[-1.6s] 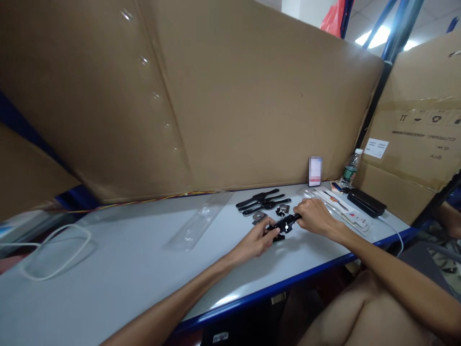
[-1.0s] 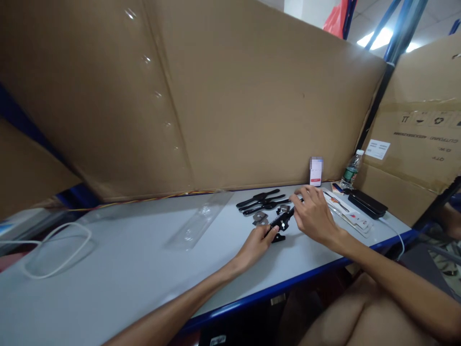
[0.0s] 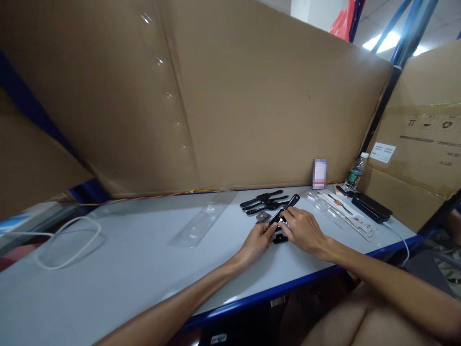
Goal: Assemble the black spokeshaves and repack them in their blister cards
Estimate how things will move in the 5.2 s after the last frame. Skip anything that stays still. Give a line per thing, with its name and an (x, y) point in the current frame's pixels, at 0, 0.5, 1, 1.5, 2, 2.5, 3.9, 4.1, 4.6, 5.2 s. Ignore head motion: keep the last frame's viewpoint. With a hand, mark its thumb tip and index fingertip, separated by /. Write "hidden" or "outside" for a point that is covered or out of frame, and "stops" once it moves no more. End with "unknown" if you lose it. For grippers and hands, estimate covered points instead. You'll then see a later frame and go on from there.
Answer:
right hand: (281, 222)/(282, 221) (282, 223)/(281, 223) (282, 222)/(281, 223) (299, 209)/(288, 207) (296, 214)/(281, 208) (295, 219)/(278, 212) (292, 214)/(285, 207) (304, 201)/(296, 196) (296, 221)/(283, 222) (284, 222)/(281, 219)

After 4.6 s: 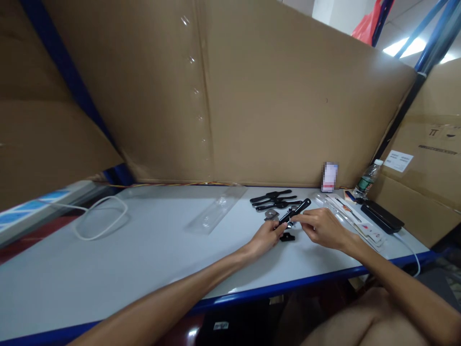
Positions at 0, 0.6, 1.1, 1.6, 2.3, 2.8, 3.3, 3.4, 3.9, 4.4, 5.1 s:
black spokeshave body: (292, 214) (290, 215) (289, 214) (290, 213) (289, 218) (276, 208) (279, 209) (275, 205) (251, 193) (242, 197) (244, 200)
left hand: (292, 221)/(280, 234) (291, 220)/(280, 234) (291, 219)/(279, 233) (289, 219)/(279, 233) (289, 220)/(279, 234) (268, 214)/(264, 221) (269, 214)/(265, 219) (265, 207)/(261, 215) (246, 198)/(245, 201) (245, 202)/(239, 201) (265, 210)/(264, 198)
right hand: (304, 222)/(291, 222) (292, 222)/(289, 218) (298, 222)/(284, 203) (300, 221)/(289, 199) (297, 209)/(295, 212) (308, 216)/(304, 216) (308, 215)/(304, 215) (307, 215)/(304, 215) (307, 214)/(305, 214) (309, 213)/(306, 213) (301, 214)/(301, 209)

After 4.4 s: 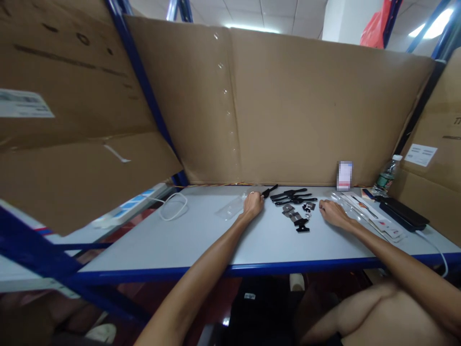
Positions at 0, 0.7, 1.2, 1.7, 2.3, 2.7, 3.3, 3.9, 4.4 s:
black spokeshave body: (296, 200) (296, 200) (296, 200) (295, 203) (294, 202) (293, 203) (293, 209) (291, 204) (287, 203)
black cap iron: (300, 222) (300, 222) (300, 222) (311, 223) (319, 221) stops
left hand: (266, 199)/(261, 198) (282, 205)/(282, 195) (280, 206)/(281, 205) (281, 209)/(277, 210) (280, 209)/(281, 206) (282, 210)/(283, 208) (280, 213)/(285, 206) (282, 208)/(281, 207) (279, 208)/(279, 205)
right hand: (323, 209)/(320, 209) (315, 209)/(315, 205) (299, 235)/(293, 219) (315, 228)/(305, 223) (323, 230)/(314, 222) (324, 224)/(317, 218) (329, 219)/(326, 212) (325, 220)/(320, 216) (324, 220)/(319, 217)

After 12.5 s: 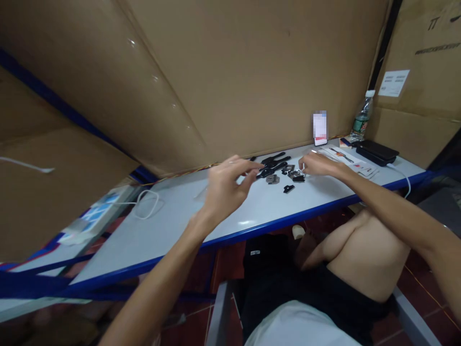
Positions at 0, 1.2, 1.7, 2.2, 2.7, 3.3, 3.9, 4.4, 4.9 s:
black spokeshave body: (269, 171) (263, 171) (277, 189) (275, 185) (282, 190) (270, 185) (266, 190) (265, 185) (264, 186)
slotted steel blade: (272, 179) (272, 179) (272, 179) (272, 179) (272, 178) (265, 167) (264, 177) (264, 161) (266, 166)
left hand: (255, 173)/(260, 166) (255, 178)/(257, 177) (267, 191)/(270, 189) (265, 188)/(267, 186) (270, 193)/(273, 191) (260, 188)/(262, 187) (262, 191)/(261, 190) (260, 187)/(257, 189) (251, 186)/(262, 185)
right hand: (305, 171)/(301, 171) (307, 174)/(304, 168) (303, 173)/(307, 171) (300, 169)/(300, 164) (275, 183)/(273, 176) (266, 170)/(265, 165) (265, 178)/(259, 177) (271, 165)/(260, 159) (271, 167)/(265, 165)

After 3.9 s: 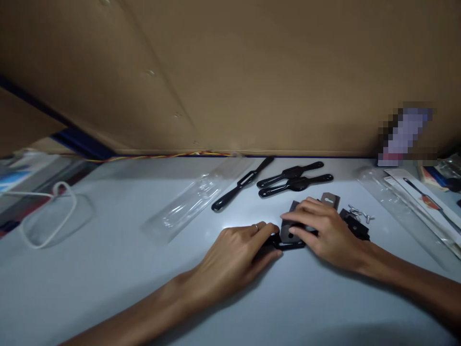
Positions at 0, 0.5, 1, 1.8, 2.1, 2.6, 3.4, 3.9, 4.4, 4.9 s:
black spokeshave body: (285, 241) (286, 238) (285, 250) (286, 252) (287, 252) (288, 252) (293, 248) (291, 245) stops
slotted steel blade: (290, 231) (304, 209) (304, 221) (297, 238) (297, 240) (296, 242) (286, 249) (286, 251) stops
left hand: (277, 249)/(275, 241) (277, 250)/(271, 248) (260, 247)/(283, 249) (269, 252)/(278, 260) (274, 254)/(280, 260) (278, 255)/(282, 250) (282, 257)/(290, 233) (278, 255)/(290, 240) (267, 249)/(289, 249) (266, 248)/(288, 253)
right hand: (291, 226)/(279, 222) (313, 213)/(294, 199) (310, 218)/(300, 213) (302, 223)/(303, 223) (301, 225)/(303, 225) (298, 226)/(302, 226) (298, 233)/(289, 235) (292, 256)/(287, 240) (296, 255)/(283, 238) (314, 210)/(307, 201)

